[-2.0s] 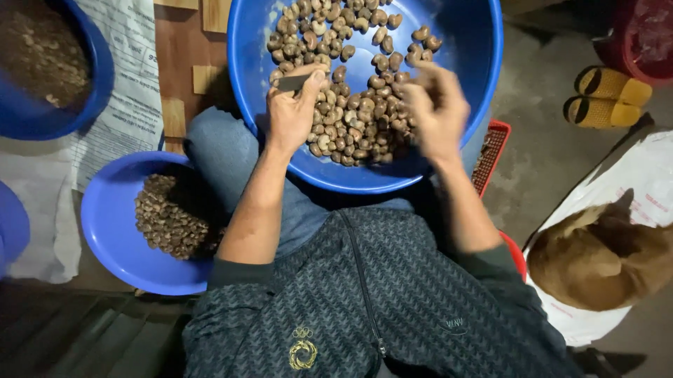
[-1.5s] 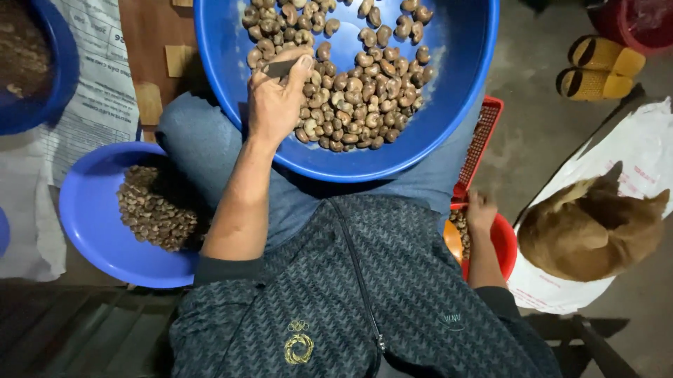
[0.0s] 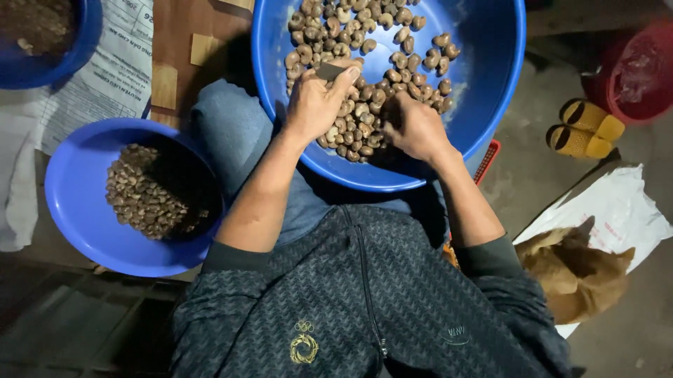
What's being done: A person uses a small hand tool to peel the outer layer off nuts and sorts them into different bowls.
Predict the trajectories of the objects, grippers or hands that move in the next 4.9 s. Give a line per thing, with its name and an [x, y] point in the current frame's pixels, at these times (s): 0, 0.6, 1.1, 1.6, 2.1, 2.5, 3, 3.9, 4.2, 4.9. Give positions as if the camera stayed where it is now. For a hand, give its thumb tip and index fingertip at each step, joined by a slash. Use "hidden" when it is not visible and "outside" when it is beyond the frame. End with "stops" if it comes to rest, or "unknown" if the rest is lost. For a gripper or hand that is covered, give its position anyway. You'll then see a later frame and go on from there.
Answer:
cashew nut: hidden [358, 80] [364, 75] [362, 77] [361, 80] [367, 76] [366, 76] [370, 79] [372, 74] [379, 76]
left hand: [354, 73]/[359, 63] [348, 71]/[353, 60] [355, 74]/[364, 66] [352, 69]/[359, 64] [356, 69]/[367, 65] [357, 72]/[365, 66] [355, 67]/[364, 61] [368, 72]/[373, 69] [367, 72]/[370, 68] [370, 78]/[376, 71]
right hand: [393, 130]/[398, 108] [359, 82]/[361, 54] [357, 87]/[365, 56] [360, 88]/[361, 65] [369, 79]/[366, 57] [370, 80]/[362, 57] [362, 86]/[365, 61] [366, 84]/[360, 63] [368, 79]/[367, 60] [371, 80]/[375, 69]

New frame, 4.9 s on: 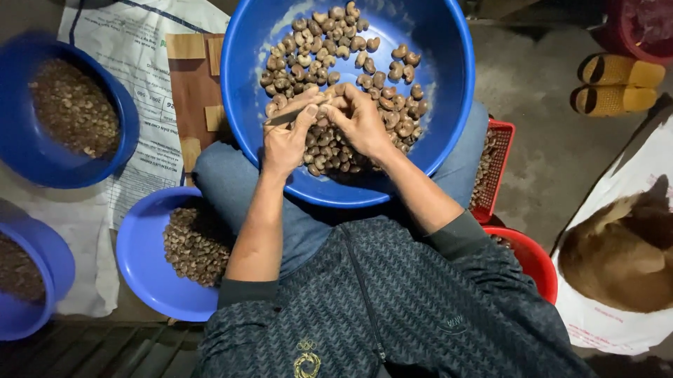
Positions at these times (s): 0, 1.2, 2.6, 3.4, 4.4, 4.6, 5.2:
small dark peeling blade: [284, 119] [285, 120] [282, 112] [290, 107] [271, 112] [281, 116] [269, 115]
left hand: [317, 107]/[322, 99] [316, 108]/[321, 100] [302, 105]/[305, 95] [300, 103]/[304, 95] [293, 104]/[299, 93] [306, 109]/[313, 101] [296, 106]/[297, 93]
right hand: [327, 106]/[329, 95] [326, 110]/[330, 100] [506, 221]/[527, 216] [347, 145]/[343, 129] [308, 113]/[312, 93] [309, 114]/[311, 96] [311, 108]/[312, 97]

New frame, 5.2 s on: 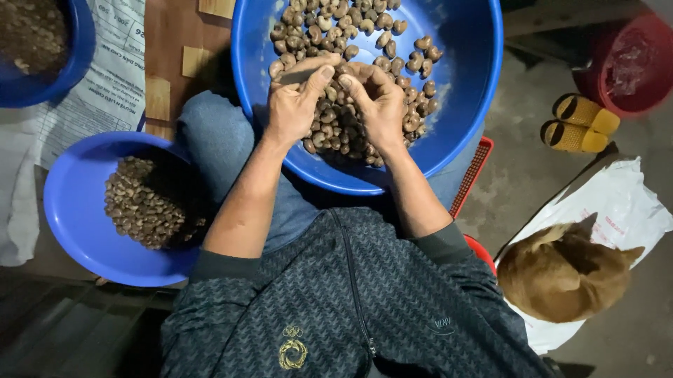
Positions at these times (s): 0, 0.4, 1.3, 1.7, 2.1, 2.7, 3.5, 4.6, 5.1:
small dark peeling blade: [296, 77] [290, 74] [293, 76] [295, 73] [295, 73] [303, 75] [299, 76] [301, 74] [322, 87]
cashew nut: [340, 71] [339, 71] [336, 74] [342, 68] [341, 70] [342, 77] [346, 71] [506, 159] hidden
left hand: [329, 74]/[333, 60] [324, 69]/[331, 57] [324, 70]/[330, 58] [328, 68]/[334, 55] [330, 67]/[336, 56] [331, 75]/[336, 65] [331, 74]/[337, 61] [326, 72]/[330, 61] [339, 88]/[345, 83]
right hand: [343, 81]/[345, 69] [342, 83]/[343, 67] [337, 87]/[341, 73] [350, 77]/[339, 76] [349, 79]/[338, 80] [345, 79]/[341, 61] [349, 80]/[355, 54] [501, 159]/[516, 143] [461, 254]/[461, 250]

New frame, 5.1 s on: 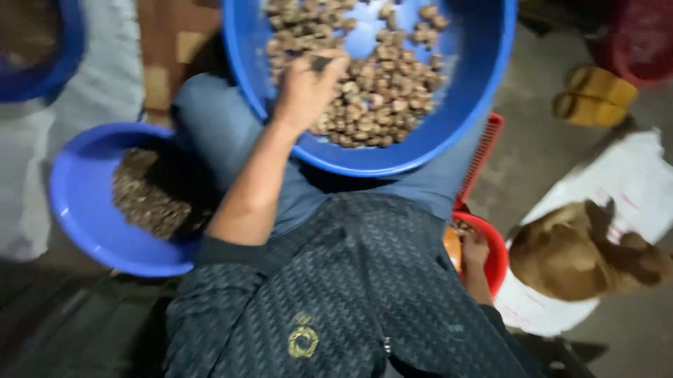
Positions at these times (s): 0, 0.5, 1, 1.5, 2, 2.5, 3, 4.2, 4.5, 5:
small dark peeling blade: [321, 63] [312, 61] [313, 60] [309, 58] [303, 59] [298, 62] stops
left hand: [339, 64]/[345, 59] [332, 64]/[337, 53] [326, 58]/[334, 54] [326, 59]/[332, 53] [322, 60]/[326, 55] [328, 60]/[334, 47] stops
right hand: [468, 235]/[469, 231] [509, 134]/[520, 123] [377, 121]/[380, 105] [374, 116]/[371, 86] [339, 92]/[333, 76] [342, 64]/[331, 49] [345, 70]/[346, 43] [339, 73]/[348, 53] [342, 70]/[351, 51] [342, 69]/[355, 47]

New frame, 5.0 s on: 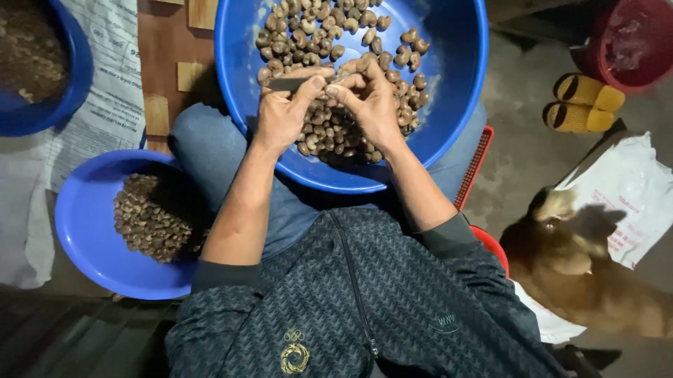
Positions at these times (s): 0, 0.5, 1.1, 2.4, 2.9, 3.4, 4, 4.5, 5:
small dark peeling blade: [286, 84] [293, 89] [286, 85] [280, 84] [280, 84] [275, 82] [303, 87] [310, 94] [299, 87]
left hand: [319, 81]/[325, 69] [324, 87]/[331, 79] [319, 80]/[325, 68] [316, 75]/[327, 71] [320, 78]/[329, 74] [310, 70]/[322, 64] [331, 83]/[337, 81] [332, 94]/[337, 90] [320, 86]/[327, 80]
right hand: [331, 90]/[343, 69] [323, 95]/[340, 76] [328, 92]/[336, 76] [338, 81]/[332, 81] [341, 80]/[334, 78] [344, 84]/[339, 77] [467, 195]/[466, 202] [463, 230]/[473, 236] [383, 102]/[386, 83]

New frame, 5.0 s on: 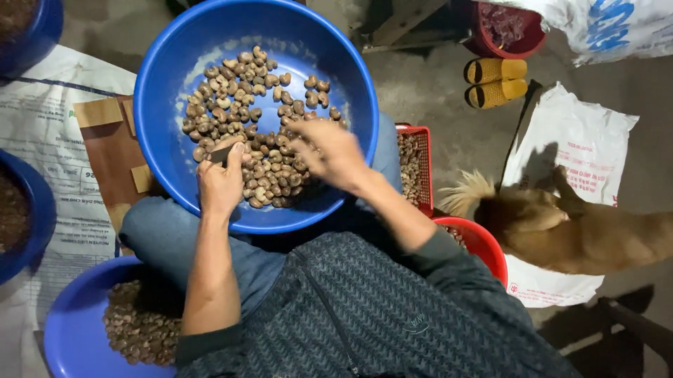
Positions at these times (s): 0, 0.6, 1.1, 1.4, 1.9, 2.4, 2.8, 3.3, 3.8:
small dark peeling blade: [221, 154] [215, 155] [215, 154] [211, 153] [209, 154] [205, 156] stops
left hand: [237, 147]/[243, 140] [230, 145]/[233, 139] [231, 144]/[235, 139] [229, 142]/[234, 137] [229, 141]/[233, 133] [224, 139]/[229, 132] [222, 141]/[228, 133] [226, 141]/[234, 134] [228, 140]/[232, 129]
right hand: [293, 141]/[289, 126] [265, 164]/[248, 155] [259, 168]/[251, 161] [248, 163]/[254, 154] [246, 143]/[245, 141] [246, 140]/[240, 130] [250, 133]/[244, 127] [247, 141]/[243, 128] [248, 137]/[235, 128]

